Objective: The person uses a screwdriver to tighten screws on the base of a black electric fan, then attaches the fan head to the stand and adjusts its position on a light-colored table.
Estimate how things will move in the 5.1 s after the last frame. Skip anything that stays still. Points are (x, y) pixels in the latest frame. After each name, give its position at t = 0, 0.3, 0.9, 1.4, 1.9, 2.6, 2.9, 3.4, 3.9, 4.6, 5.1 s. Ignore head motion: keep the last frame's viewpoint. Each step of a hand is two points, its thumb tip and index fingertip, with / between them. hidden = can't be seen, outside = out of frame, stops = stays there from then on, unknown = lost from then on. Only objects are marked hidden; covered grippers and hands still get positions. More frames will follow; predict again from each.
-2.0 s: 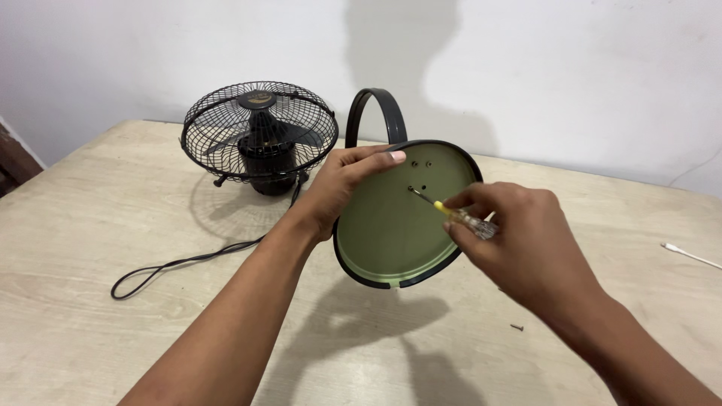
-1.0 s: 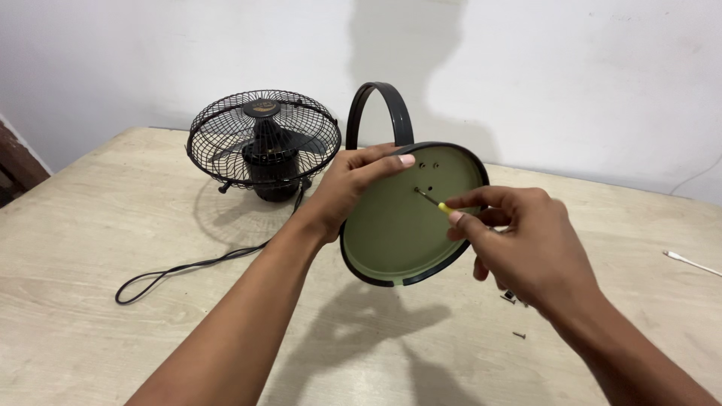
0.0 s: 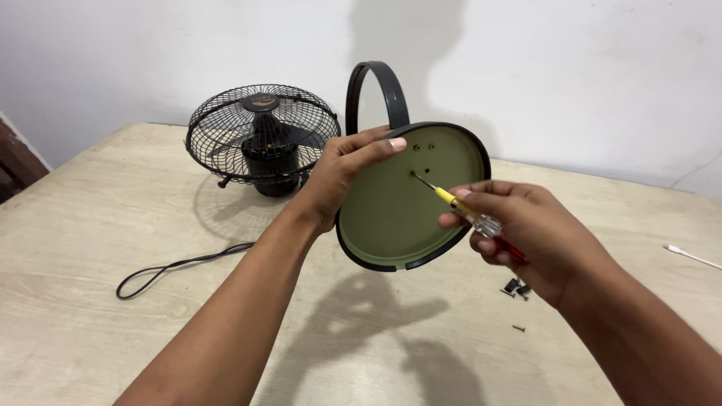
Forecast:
round green and black fan stand: (412, 195) (411, 195) (418, 199) (415, 201) (410, 207) (418, 202) (411, 193) (400, 206) (405, 196) (418, 188) (421, 189)
yellow and red screwdriver: (469, 215) (462, 206) (464, 214) (466, 218) (460, 227) (464, 237) (540, 245) (550, 326) (567, 218) (477, 153) (475, 149)
small metal screw: (519, 328) (519, 328) (519, 328) (519, 328) (519, 328) (519, 328) (519, 328) (519, 324) (535, 202) (428, 153) (429, 158)
left hand: (397, 145)/(410, 141) (400, 145)/(411, 141) (406, 152)/(418, 156) (405, 153)/(414, 151) (412, 161)/(416, 170) (403, 154)/(415, 149) (377, 151)/(393, 135) (370, 152)/(386, 146) (369, 138)/(382, 146) (367, 146)/(381, 154) (373, 149)/(388, 160)
right hand: (471, 200)/(458, 202) (451, 208)/(457, 197) (446, 216)/(459, 218) (446, 220)/(461, 209) (442, 204)/(441, 223) (462, 215)/(442, 231) (506, 237)/(515, 255) (522, 331)/(534, 330) (541, 208)/(539, 220) (439, 141)/(440, 157) (432, 148)/(442, 160)

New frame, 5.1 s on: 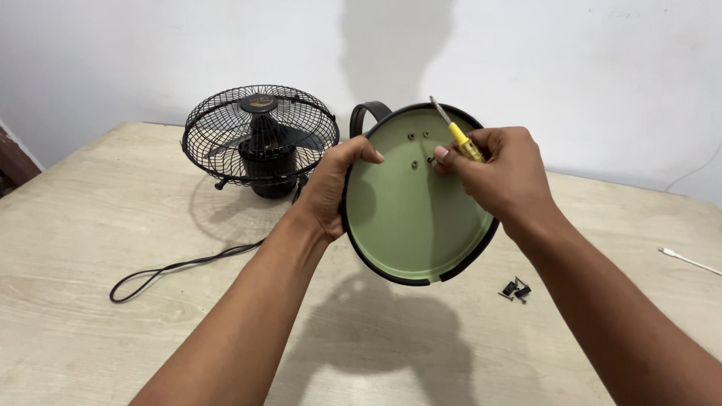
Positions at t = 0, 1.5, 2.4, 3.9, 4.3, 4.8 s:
round green and black fan stand: (421, 193) (429, 207) (432, 208) (431, 216) stops
yellow and red screwdriver: (474, 153) (500, 127) (478, 195) (463, 193) (450, 199) (450, 198)
small metal screw: (432, 160) hidden (435, 177) (439, 185) stops
left hand: (373, 152)/(388, 163) (385, 152)/(392, 161) (390, 151)/(401, 162) (402, 150)/(402, 151) stops
right hand: (431, 152)/(441, 165) (482, 116)/(494, 124) (445, 182)/(449, 185) (447, 189)/(458, 187) (446, 199)/(457, 194) (433, 192)/(446, 197)

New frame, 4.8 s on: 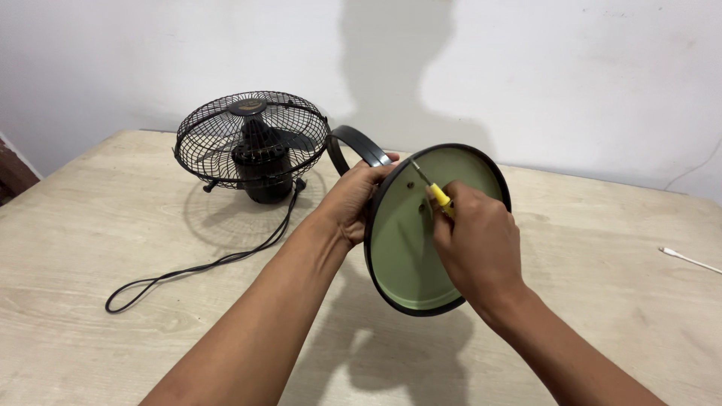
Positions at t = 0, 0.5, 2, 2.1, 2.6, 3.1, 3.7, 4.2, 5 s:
round green and black fan stand: (434, 226) (429, 222) (401, 254) (401, 254) (402, 251) (393, 254) (397, 244) stops
yellow and red screwdriver: (448, 206) (469, 209) (457, 276) (457, 279) (455, 274) (450, 273) (456, 251) (459, 244) (462, 245)
small metal screw: (433, 195) (431, 195) (414, 245) (414, 246) (410, 245) (407, 243) (410, 229) (413, 221) (414, 224)
left hand: (398, 161)/(398, 159) (395, 163)/(395, 158) (401, 204)/(378, 197) (401, 206)/(375, 198) (419, 237)/(413, 213) (407, 230)/(406, 219) (405, 196)/(405, 207) (399, 184)/(399, 206) (406, 188)/(404, 207)
right hand: (431, 201)/(445, 206) (461, 201)/(481, 198) (450, 270)/(453, 266) (450, 273)/(451, 270) (438, 277)/(446, 266) (449, 256)/(437, 266) (460, 255)/(453, 248) (451, 253)/(445, 240) (451, 257)/(452, 238)

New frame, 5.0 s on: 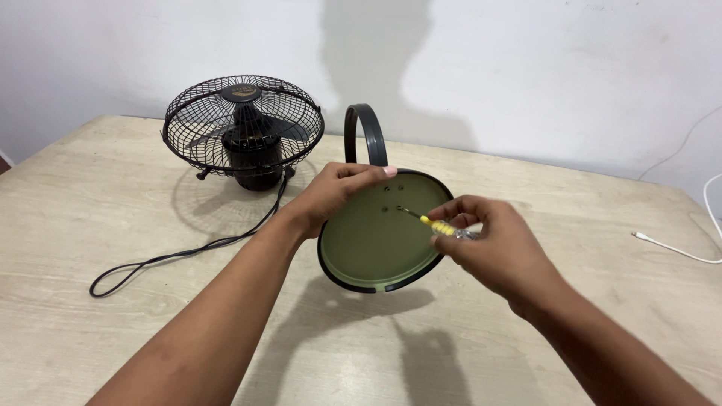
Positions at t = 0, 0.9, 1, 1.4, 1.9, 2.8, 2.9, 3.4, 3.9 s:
round green and black fan stand: (386, 226) (409, 194) (411, 189) (407, 171) (409, 179) (410, 191) (410, 191) (410, 194) (411, 201)
yellow and red screwdriver: (448, 230) (459, 192) (467, 178) (528, 127) (509, 100) (461, 111) (458, 110) (458, 128) (474, 134)
small metal screw: (400, 209) (415, 162) (416, 157) (401, 133) (402, 143) (406, 159) (406, 158) (408, 164) (408, 172)
left hand: (393, 172)/(391, 192) (383, 115)/(396, 144) (380, 106)/(399, 131) (355, 85)/(377, 108) (356, 98)/(380, 118) (368, 105)/(387, 129) (368, 105)/(384, 127) (376, 111)/(400, 138) (384, 115)/(403, 144)
right hand: (436, 241)/(438, 223) (457, 203)/(456, 192) (472, 195)/(478, 166) (555, 110)/(625, 85) (528, 113)/(612, 101) (487, 90)/(530, 80) (479, 95)/(526, 81) (479, 112)/(520, 80) (502, 108)/(530, 98)

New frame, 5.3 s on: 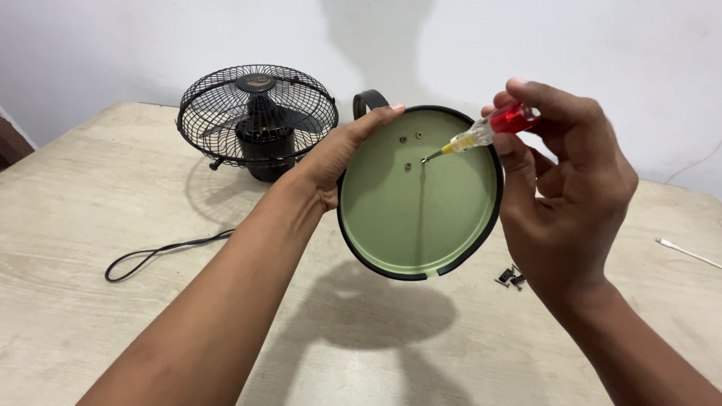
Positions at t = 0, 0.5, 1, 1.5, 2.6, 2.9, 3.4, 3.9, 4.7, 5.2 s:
round green and black fan stand: (420, 192) (424, 200) (418, 197) (397, 233) (399, 214) (409, 201) (414, 193) stops
yellow and red screwdriver: (476, 136) (490, 143) (487, 150) (477, 220) (479, 226) (493, 214) (492, 194) (493, 209) (484, 200) (479, 211)
small metal screw: (424, 161) (429, 171) (425, 167) (418, 222) (425, 203) (428, 178) (434, 172) (436, 179) (428, 174) (431, 181)
left hand: (399, 107)/(417, 139) (405, 119)/(418, 149) (400, 116)/(414, 144) (433, 184)/(424, 194) (387, 189)/(406, 182) (399, 149)/(405, 161) (407, 139)/(413, 154) (423, 153)/(426, 153) (408, 144)/(413, 149) (414, 150)/(418, 154)
right hand: (500, 125)/(516, 87) (506, 117)/(553, 103) (493, 137)/(549, 126) (483, 229)/(495, 219) (487, 216)/(464, 219) (501, 207)/(488, 216) (495, 209)/(482, 192) (492, 201)/(478, 207) (480, 206)/(480, 200) (473, 216)/(460, 201)

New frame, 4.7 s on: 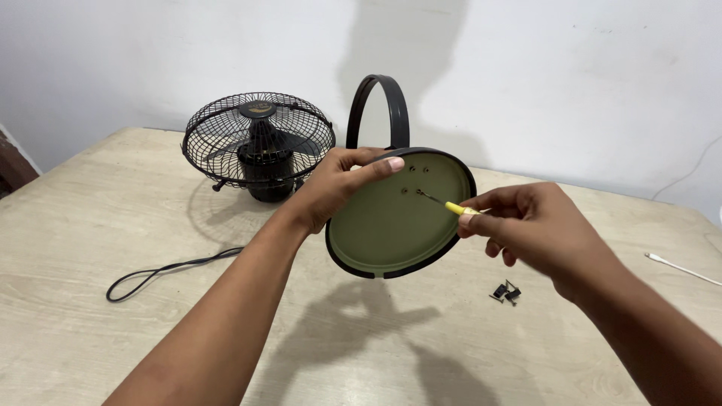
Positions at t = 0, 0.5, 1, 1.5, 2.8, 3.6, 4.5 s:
round green and black fan stand: (400, 208) (401, 209) (402, 207) (398, 222) (393, 213) (394, 224) (391, 222)
yellow and red screwdriver: (474, 215) (470, 226) (472, 221) (474, 239) (460, 225) (460, 235) (466, 242)
small metal screw: (420, 192) (422, 198) (421, 194) (417, 209) (412, 197) (415, 214) (412, 214)
left hand: (398, 164)/(404, 168) (403, 170)/(408, 173) (398, 165)/(404, 176) (396, 184)/(401, 187) (395, 169)/(398, 180) (408, 187)/(407, 195) (402, 189)/(404, 192)
right hand: (471, 222)/(470, 215) (464, 231)/(452, 217) (485, 223)/(451, 209) (461, 226)/(458, 222) (466, 239)/(457, 221) (450, 231)/(449, 227) (457, 225)/(450, 236)

